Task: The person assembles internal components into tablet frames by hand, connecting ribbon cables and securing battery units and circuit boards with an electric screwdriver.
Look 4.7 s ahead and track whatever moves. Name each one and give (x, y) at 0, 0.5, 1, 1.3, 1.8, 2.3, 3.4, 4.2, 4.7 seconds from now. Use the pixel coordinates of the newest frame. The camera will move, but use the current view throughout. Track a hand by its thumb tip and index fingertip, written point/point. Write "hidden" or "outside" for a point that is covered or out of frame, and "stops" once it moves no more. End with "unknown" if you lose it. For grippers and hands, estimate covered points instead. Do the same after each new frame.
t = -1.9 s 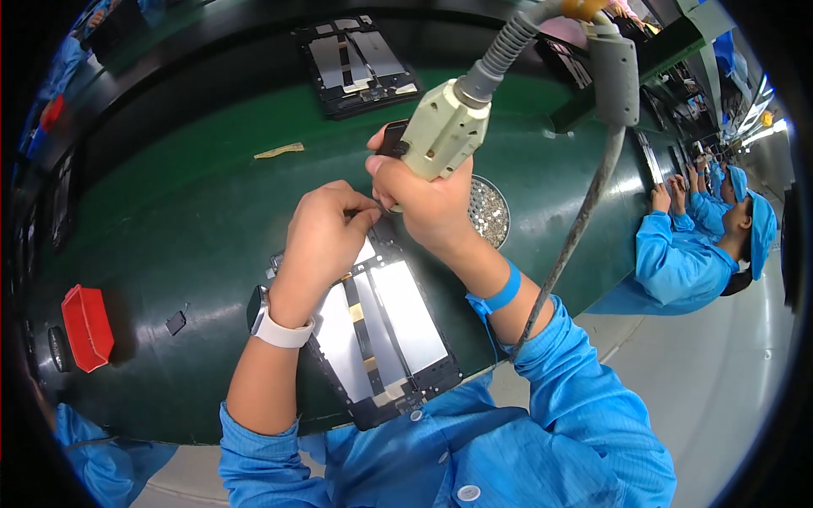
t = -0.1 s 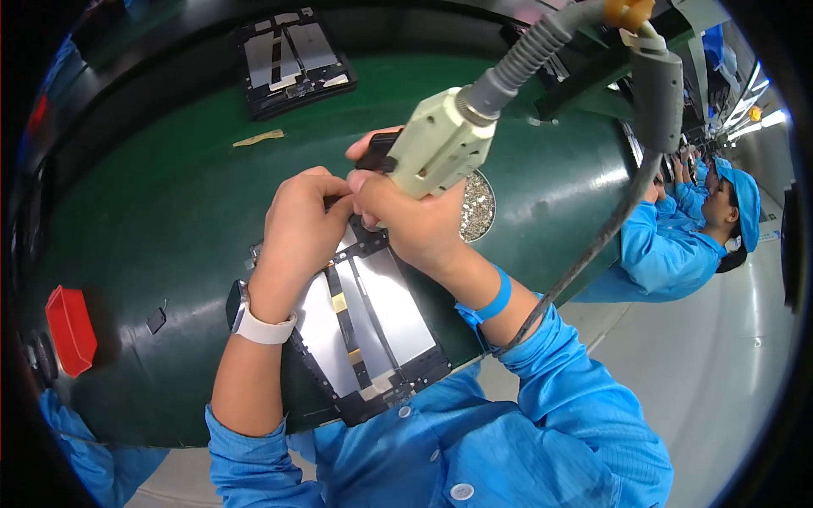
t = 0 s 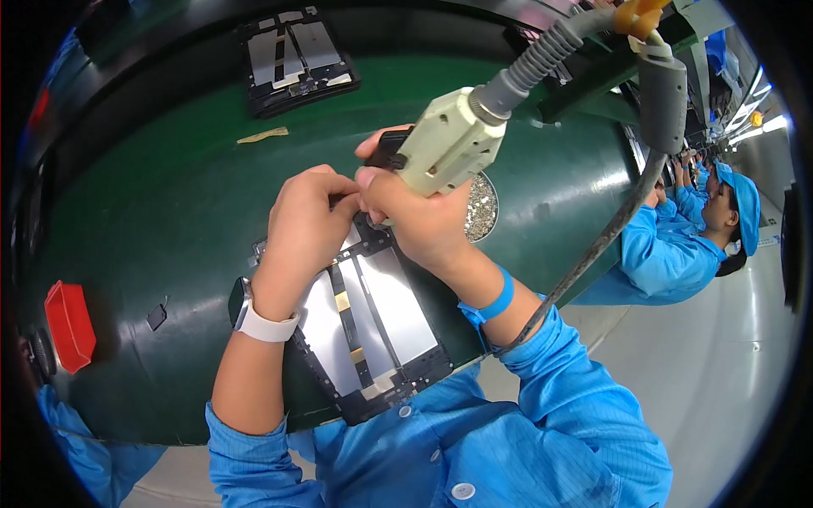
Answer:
pale green electric screwdriver: (447, 142) (436, 142) (562, 125) (548, 182) (527, 185) (507, 183) (570, 176) (566, 175) (543, 126)
black tablet frame with silver panels: (365, 323) (359, 306) (330, 294) (155, 154) (180, 62) (157, 85) stops
black tablet frame with silver panels: (296, 61) (296, 61) (296, 61) (296, 61) (296, 61) (276, 60) (340, 240) (339, 250) (370, 312)
small black component with wire: (156, 316) (156, 316) (156, 316) (156, 316) (156, 316) hidden (212, 238) hidden hidden
left hand: (352, 199)/(358, 194) (357, 340)/(311, 278) (280, 397)/(248, 358) (95, 242)/(98, 217) (183, 104)/(164, 86) (228, 83)/(199, 81) (213, 231)/(215, 204) (350, 138)/(344, 132) (386, 200)/(385, 194)
right hand: (365, 173)/(370, 144) (350, 181)/(356, 152) (498, 130)/(502, 110) (488, 183)/(494, 160) (474, 190)/(482, 168) (455, 186)/(466, 167) (502, 176)/(512, 152) (499, 176)/(511, 153) (465, 141)/(469, 115)

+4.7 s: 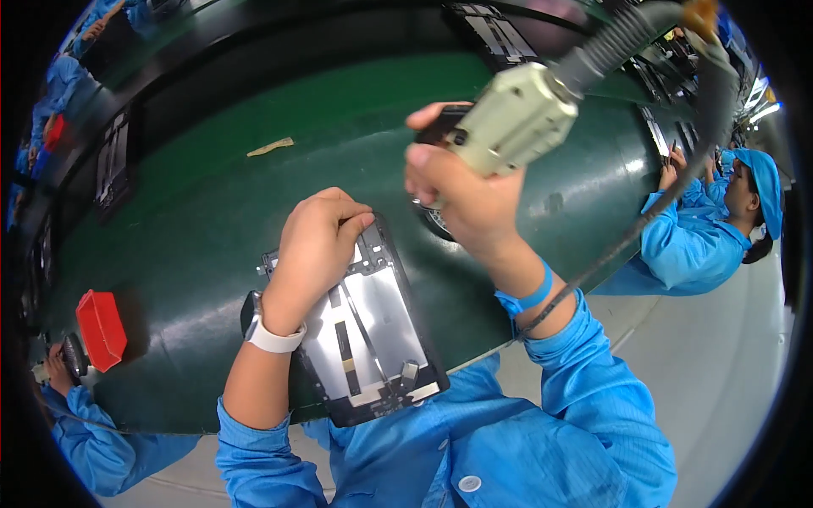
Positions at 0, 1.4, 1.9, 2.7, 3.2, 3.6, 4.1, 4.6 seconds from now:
pale green electric screwdriver: (511, 122) (528, 163) (510, 163) (442, 181) (463, 184) (575, 180) (599, 121) (579, 107)
black tablet frame with silver panels: (360, 324) (366, 328) (366, 325) (374, 328) (355, 319) (303, 206) (309, 195) (315, 194)
left hand: (363, 214)/(363, 207) (370, 221)/(372, 216) (371, 222)/(373, 217) (372, 218)/(374, 221) (400, 411)/(395, 387) (333, 296)/(322, 258) (335, 263)/(321, 239) (353, 266)/(347, 260)
right hand: (416, 153)/(420, 122) (459, 178)/(467, 154) (445, 184)/(452, 160) (372, 212)/(372, 184) (386, 209)/(395, 173) (491, 191)/(500, 163) (513, 127)/(520, 105) (507, 115)/(513, 96)

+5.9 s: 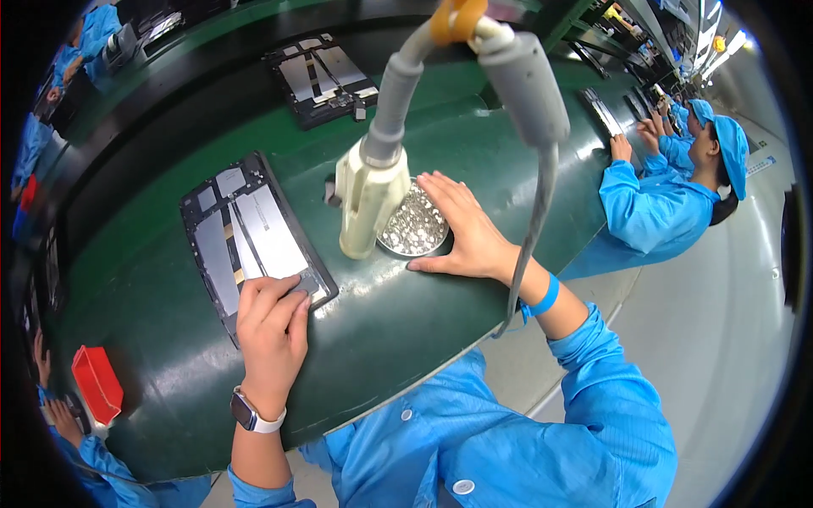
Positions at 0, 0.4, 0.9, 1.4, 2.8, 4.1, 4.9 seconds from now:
left hand: (302, 302)/(299, 294) (299, 301)/(298, 294) (307, 303)/(303, 294) (311, 308)/(309, 300) (319, 311)/(315, 300) (311, 312)/(309, 298) (310, 317)/(312, 302)
right hand: (421, 264)/(425, 181) (429, 282)/(413, 220) (426, 282)/(399, 235) (400, 256)/(392, 191) (414, 269)/(394, 213) (424, 291)/(397, 250) (413, 288)/(391, 228)

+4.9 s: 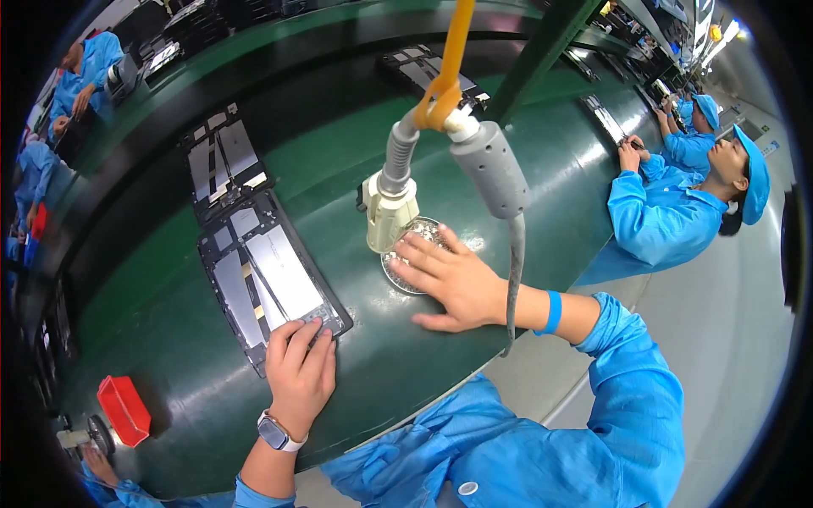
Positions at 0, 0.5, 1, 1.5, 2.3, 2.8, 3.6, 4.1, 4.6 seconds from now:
pale green electric screwdriver: (389, 211) (389, 211) (389, 211) (389, 211) (356, 248) (452, 201) (460, 203) (402, 261) (390, 270)
round perforated metal screw tray: (417, 255) (411, 262) (428, 248) (436, 270) (396, 250) stops
right hand: (422, 316)/(398, 262) (452, 315)/(425, 264) (429, 286)/(428, 214) (443, 317)/(445, 229) (327, 304)/(301, 231) (389, 234)/(385, 216) (387, 244)/(382, 221) (323, 320)/(308, 297) (317, 321)/(307, 293)

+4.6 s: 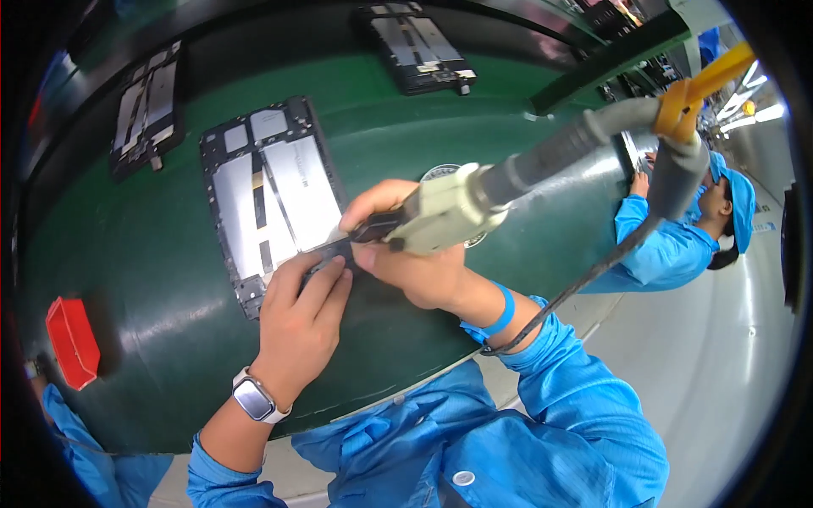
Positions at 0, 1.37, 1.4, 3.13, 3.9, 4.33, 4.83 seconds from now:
pale green electric screwdriver: (445, 211) (456, 207) (452, 207) (525, 177) (556, 148) (515, 132) (519, 135)
black tablet frame with silver panels: (276, 203) (272, 209) (271, 211) (289, 197) (218, 137) (196, 79) (196, 79)
left hand: (336, 300)/(343, 275) (322, 297)/(304, 262) (321, 296)/(305, 263) (319, 298)/(315, 282) (213, 224)/(210, 206) (76, 160)/(73, 168) (69, 175)/(75, 172)
right hand: (359, 251)/(357, 212) (338, 260)/(327, 223) (335, 262)/(323, 226) (438, 204)/(449, 168) (490, 161)/(492, 133) (470, 141)/(469, 121) (478, 141)/(478, 125)

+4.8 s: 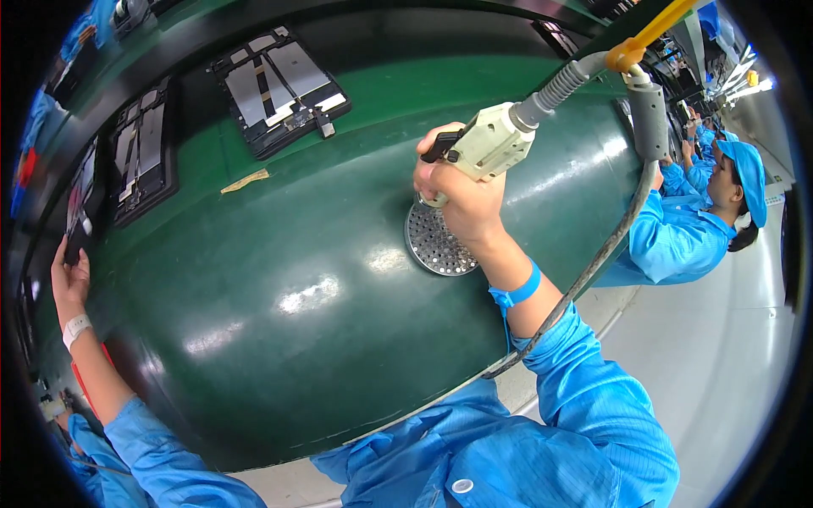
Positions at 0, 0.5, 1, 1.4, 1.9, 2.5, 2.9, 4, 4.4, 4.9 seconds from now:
pale green electric screwdriver: (488, 144) (524, 140) (539, 165) (553, 171) (565, 166) (605, 196) (583, 214) (581, 203) (544, 199) (548, 147)
black tablet frame with silver panels: (83, 197) (264, 267) (340, 249) (346, 243) (355, 237) (369, 234) (368, 219) (362, 209) stops
left hand: (64, 239)/(69, 235) (227, 377)/(178, 319) (395, 372)/(406, 352) (408, 348)/(419, 330) (424, 339)/(438, 318) (445, 320)/(455, 295) (452, 300)/(457, 276) unknown
right hand: (428, 166)/(428, 145) (461, 159)/(461, 132) (477, 183)/(477, 153) (490, 188)/(493, 156) (502, 182)/(506, 151) (534, 225)/(538, 190) (505, 252)/(508, 220) (514, 239)/(513, 210) (471, 233)/(471, 202) (504, 164)/(496, 146)

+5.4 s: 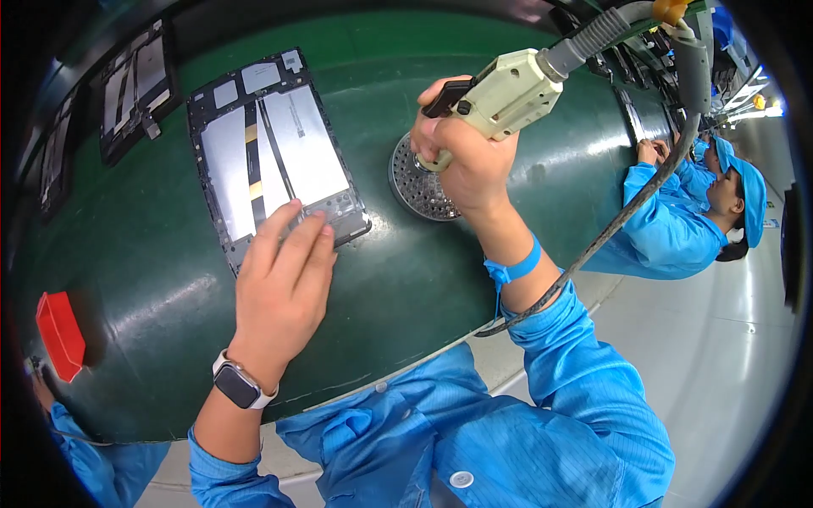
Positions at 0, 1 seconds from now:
pale green electric screwdriver: (506, 98) (460, 165)
right hand: (433, 123)/(427, 97) (340, 222)/(323, 183)

